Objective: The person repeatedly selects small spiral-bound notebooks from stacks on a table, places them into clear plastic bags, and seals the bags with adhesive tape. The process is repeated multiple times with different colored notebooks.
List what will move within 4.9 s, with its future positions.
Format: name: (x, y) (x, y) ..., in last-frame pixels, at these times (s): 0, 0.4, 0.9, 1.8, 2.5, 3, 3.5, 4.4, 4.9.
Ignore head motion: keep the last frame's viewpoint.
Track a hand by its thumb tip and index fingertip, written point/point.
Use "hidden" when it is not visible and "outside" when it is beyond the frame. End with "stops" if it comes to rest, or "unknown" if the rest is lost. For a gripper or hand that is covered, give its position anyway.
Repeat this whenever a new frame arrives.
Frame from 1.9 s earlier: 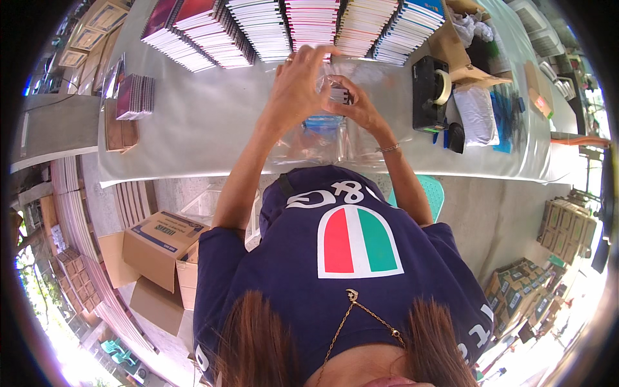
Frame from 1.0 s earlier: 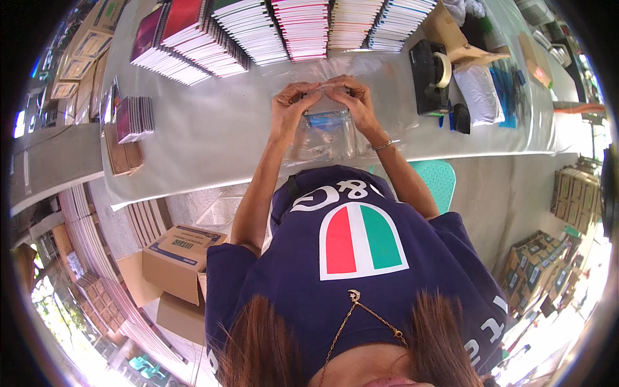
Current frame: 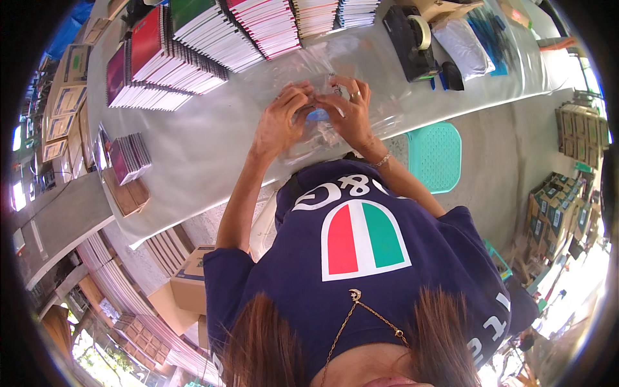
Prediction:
plastic-wrapped notebook pack: (319, 104) (316, 99) (319, 96) (320, 94) (318, 92) (317, 95) (319, 91) (319, 115) (124, 161)
left hand: (310, 108)/(307, 103) (313, 106)/(314, 100) (310, 106)/(312, 102) (313, 106)/(317, 103) (318, 107)/(318, 101) (311, 116)/(321, 78) (312, 115)/(321, 76) (276, 124)/(297, 126) (136, 171)/(134, 165)
right hand: (324, 106)/(319, 96) (436, 57)/(434, 60) (438, 69)/(435, 70) (328, 99)/(329, 110) (325, 96)/(328, 108) (322, 98)/(330, 111) (330, 105)/(359, 92) (338, 120)/(345, 107) (258, 149)/(250, 138)

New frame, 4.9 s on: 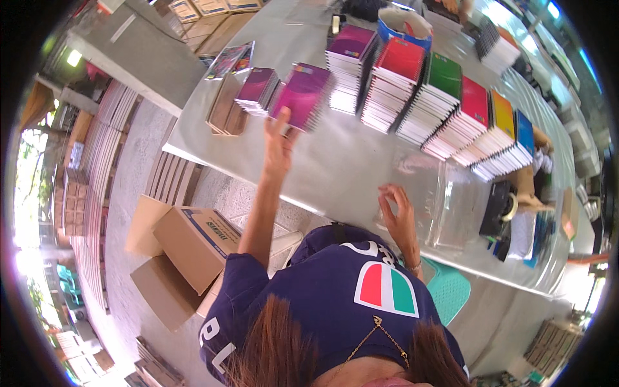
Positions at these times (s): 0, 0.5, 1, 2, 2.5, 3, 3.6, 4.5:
plastic-wrapped notebook pack: (302, 96) (249, 78) stops
blue spiral notebooks: (526, 138) (526, 138) (526, 138) (526, 138) (526, 138) (526, 138) (523, 134) (479, 161)
left hand: (286, 111)/(280, 104) (236, 83)/(238, 84) (223, 84)/(239, 87) (237, 99)/(242, 100) (397, 196)/(398, 174) (390, 187)/(386, 165) (394, 165)/(384, 148) (469, 161)/(462, 152)
right hand: (384, 199)/(387, 188) (412, 207)/(411, 202) (409, 214)/(408, 208) (439, 227)/(444, 220) (449, 239)/(461, 230) (501, 188)/(503, 184) (521, 133)/(522, 133) (472, 165)/(475, 137)

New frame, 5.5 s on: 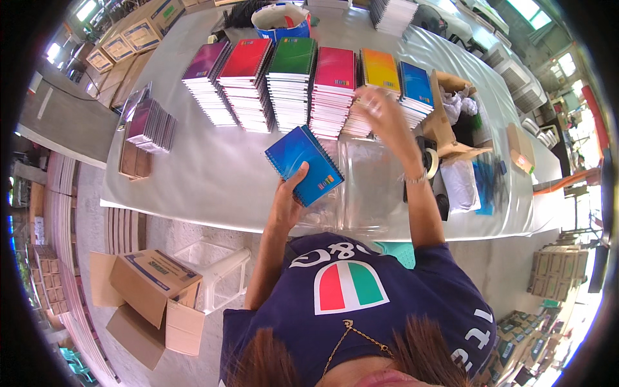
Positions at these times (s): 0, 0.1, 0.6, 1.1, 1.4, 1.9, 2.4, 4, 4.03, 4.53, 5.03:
blue spiral notebooks: (305, 165) (305, 165) (318, 164) (311, 180) (291, 178) (278, 183) (282, 187) hidden hidden hidden hidden
yellow spiral notebook: (380, 70) (380, 70) (385, 103) (314, 162) (298, 159) (291, 173) (290, 184) hidden hidden hidden hidden
pink spiral notebook: (336, 68) (336, 68) (336, 68) (336, 68) (339, 69) (273, 136) (266, 151) (224, 145) (224, 146) (201, 158) (191, 153)
green spiral notebooks: (292, 56) (292, 56) (292, 56) (292, 56) (292, 56) (292, 56) (296, 52) (260, 157) (259, 157) (238, 160) (228, 161)
red spiral notebooks: (246, 58) (246, 58) (246, 58) (246, 58) (246, 58) (246, 58) (246, 58) (246, 58) (246, 58) (243, 67) (193, 130)
left hand: (305, 163)/(308, 158) (307, 161)/(310, 156) (291, 143)/(320, 146) (307, 163)/(320, 158) (283, 152)/(302, 151) (250, 148)/(286, 145) (263, 175)/(280, 164) (239, 161)/(258, 152) (239, 164)/(258, 155) (225, 165)/(238, 157) (171, 166)/(213, 143)
right hand: (355, 111)/(359, 94) (373, 91)/(378, 70) (395, 108)/(393, 92) (333, 94)/(327, 77) (354, 90)/(346, 75) (318, 150)/(303, 143) (285, 77)/(276, 61) (266, 84)/(245, 87) (256, 76)/(238, 73) (231, 57)/(230, 50) (222, 87)/(210, 80)

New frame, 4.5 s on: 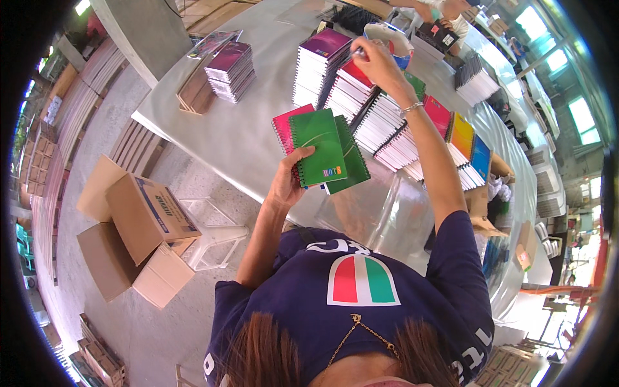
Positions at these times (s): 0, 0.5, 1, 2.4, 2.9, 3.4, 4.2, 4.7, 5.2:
blue spiral notebooks: hidden hidden hidden hidden (390, 223) (380, 214) (369, 227) (369, 223) (377, 206)
pink spiral notebook: (290, 128) (289, 116) (242, 120) (306, 142) hidden hidden hidden hidden hidden
green spiral notebooks: (322, 148) (320, 145) (247, 136) (300, 159) hidden hidden hidden hidden hidden
red spiral notebooks: (360, 70) (317, 100) (283, 145) (317, 179) hidden hidden hidden hidden hidden
purple spiral notebooks: (326, 44) (326, 44) (327, 44) (341, 176) hidden hidden hidden hidden hidden
left hand: (311, 146)/(323, 146) (263, 118)/(312, 121) (260, 152)/(277, 145) (313, 177)/(326, 178) (380, 205)/(373, 217) (381, 227)/(379, 186) (361, 229)/(368, 191) (360, 223)/(362, 193) (371, 202)/(360, 192)
right hand: (354, 55)/(355, 48) (369, 83)/(366, 71) (329, 68)/(321, 45) (376, 210)/(359, 186) (387, 238)/(408, 218) (374, 226)/(403, 204) (373, 235)/(389, 212) (370, 232)/(387, 211) (389, 218)/(383, 211)

